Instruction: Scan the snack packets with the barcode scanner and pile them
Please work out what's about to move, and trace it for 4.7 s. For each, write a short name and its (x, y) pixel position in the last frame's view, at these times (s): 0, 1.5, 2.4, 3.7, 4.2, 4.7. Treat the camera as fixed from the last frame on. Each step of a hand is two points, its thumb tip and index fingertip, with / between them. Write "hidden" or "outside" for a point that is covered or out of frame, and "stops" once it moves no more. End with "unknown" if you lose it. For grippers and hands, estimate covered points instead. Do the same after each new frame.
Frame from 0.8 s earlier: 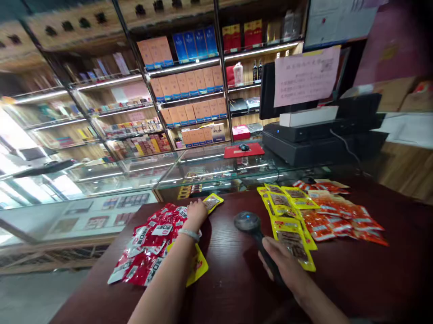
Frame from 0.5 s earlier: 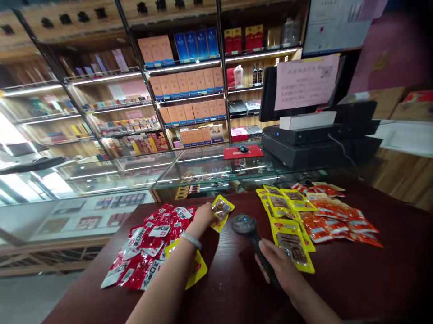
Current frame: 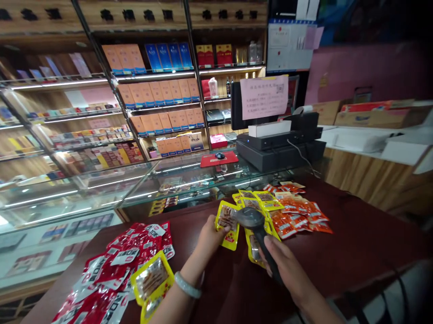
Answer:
black handheld barcode scanner: (258, 232) (209, 277) (278, 254) (289, 243) (200, 233) (198, 232)
yellow snack packet: (228, 224) (279, 214) stops
yellow snack packet: (152, 279) (158, 285) (243, 242) (285, 243) stops
left hand: (228, 229)/(220, 226) (166, 301)/(144, 272) (234, 253)/(224, 228) (229, 246)/(228, 230) (153, 259)/(136, 262) (158, 263)/(147, 257)
right hand: (264, 237)/(262, 251) (214, 282)/(212, 280) (293, 262)/(278, 260) (298, 256)/(292, 256) (204, 234)/(205, 244) (202, 236)/(198, 232)

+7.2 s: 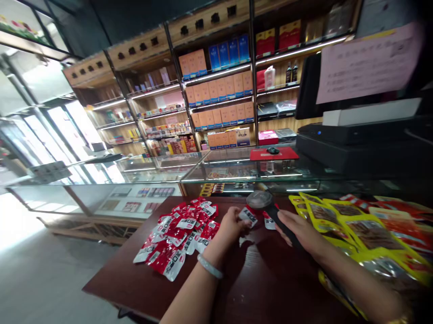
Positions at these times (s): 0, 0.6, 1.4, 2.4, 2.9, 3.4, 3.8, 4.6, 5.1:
red and white snack packet: (248, 217) (273, 208) (273, 208) hidden hidden hidden hidden hidden hidden
red and white snack packet: hidden (217, 216) (227, 210) (245, 206) (272, 229) (272, 229) (272, 229) hidden hidden
red and white snack packet: hidden hidden hidden hidden (215, 212) (219, 214) (239, 214) (262, 225) (262, 225)
red and white snack packet: hidden hidden hidden hidden hidden hidden hidden (219, 224) (233, 228)
left hand: (246, 220)/(240, 210) (219, 221)/(220, 214) (222, 201)/(221, 207) (230, 218)/(236, 218) (243, 222)/(249, 206) (221, 221)/(212, 212) (238, 216)/(234, 213) (224, 223)/(214, 215) (230, 233)/(227, 215)

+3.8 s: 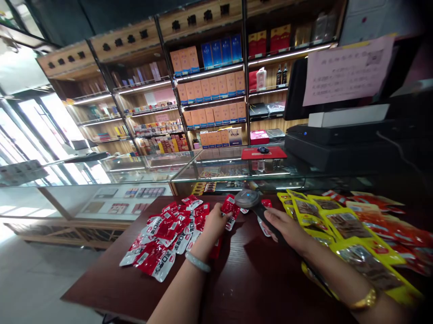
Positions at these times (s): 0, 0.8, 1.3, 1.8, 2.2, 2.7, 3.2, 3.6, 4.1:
red and white snack packet: (230, 212) (252, 221) (252, 221) (252, 221) hidden hidden hidden hidden hidden
red and white snack packet: hidden (210, 222) (224, 225) (227, 211) (247, 221) (252, 222) (252, 222) (252, 222) hidden
red and white snack packet: (215, 247) (215, 247) (215, 247) (215, 247) (215, 247) (211, 255) (221, 220) (223, 217) (271, 258)
left hand: (229, 214)/(226, 211) (216, 221)/(206, 213) (221, 231)/(218, 214) (225, 219)/(217, 211) (236, 223)/(236, 209) (213, 247)/(214, 240) (218, 209)/(214, 211) (217, 209)/(217, 207) (228, 207)/(226, 200)

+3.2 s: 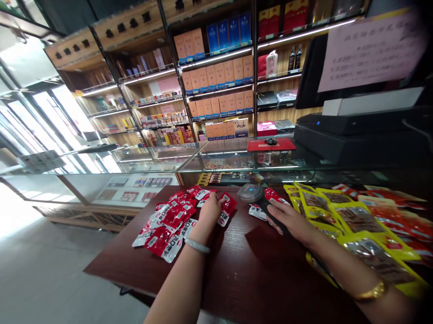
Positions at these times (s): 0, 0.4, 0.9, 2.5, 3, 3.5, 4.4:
red and white snack packet: (225, 209) (228, 206) (279, 243) stops
red and white snack packet: hidden hidden (207, 199) (235, 202) (254, 225) stops
red and white snack packet: hidden hidden hidden (197, 192) (197, 192) (222, 206) (226, 201)
left hand: (222, 199)/(219, 200) (221, 199)/(222, 197) (233, 197)/(230, 190) (234, 205)/(230, 201) (218, 198)/(205, 188) (233, 216)/(230, 210) (224, 206)/(221, 204)
right hand: (266, 206)/(264, 214) (265, 208)/(262, 214) (265, 209)/(263, 215) (269, 203)/(270, 213) (260, 210)/(262, 220) (263, 208)/(266, 218) (260, 207)/(256, 211)

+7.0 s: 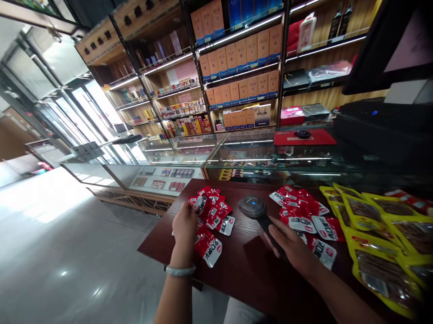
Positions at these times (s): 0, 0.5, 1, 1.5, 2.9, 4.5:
black handheld barcode scanner: (261, 217) (271, 219) (286, 210) (282, 216) (279, 224) (275, 230)
red and white snack packet: (200, 206) (207, 198) (247, 194) (259, 194) hidden hidden
red and white snack packet: hidden hidden hidden hidden (225, 220) (245, 195)
left hand: (196, 207)/(194, 209) (200, 198)/(196, 205) (237, 194)/(232, 200) (257, 200)/(253, 201) (256, 210)/(252, 196) (239, 194)/(240, 198)
right hand: (268, 224)/(259, 219) (280, 224)/(268, 223) (294, 224)/(281, 215) (294, 229)/(280, 227) (289, 236)/(285, 246) (286, 242)/(272, 236)

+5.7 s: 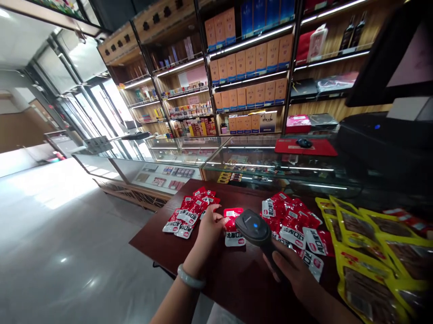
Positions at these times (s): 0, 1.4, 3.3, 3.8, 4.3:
black handheld barcode scanner: (262, 238) (263, 236) (262, 238) (226, 221) (223, 225)
left hand: (228, 215)/(221, 206) (231, 228)/(224, 215) (237, 214)/(234, 197) (198, 215)/(188, 210) (203, 219)/(194, 214)
right hand: (272, 250)/(260, 250) (272, 248)/(261, 246) (274, 249)/(266, 239) (231, 228)/(233, 244) (227, 230)/(229, 247)

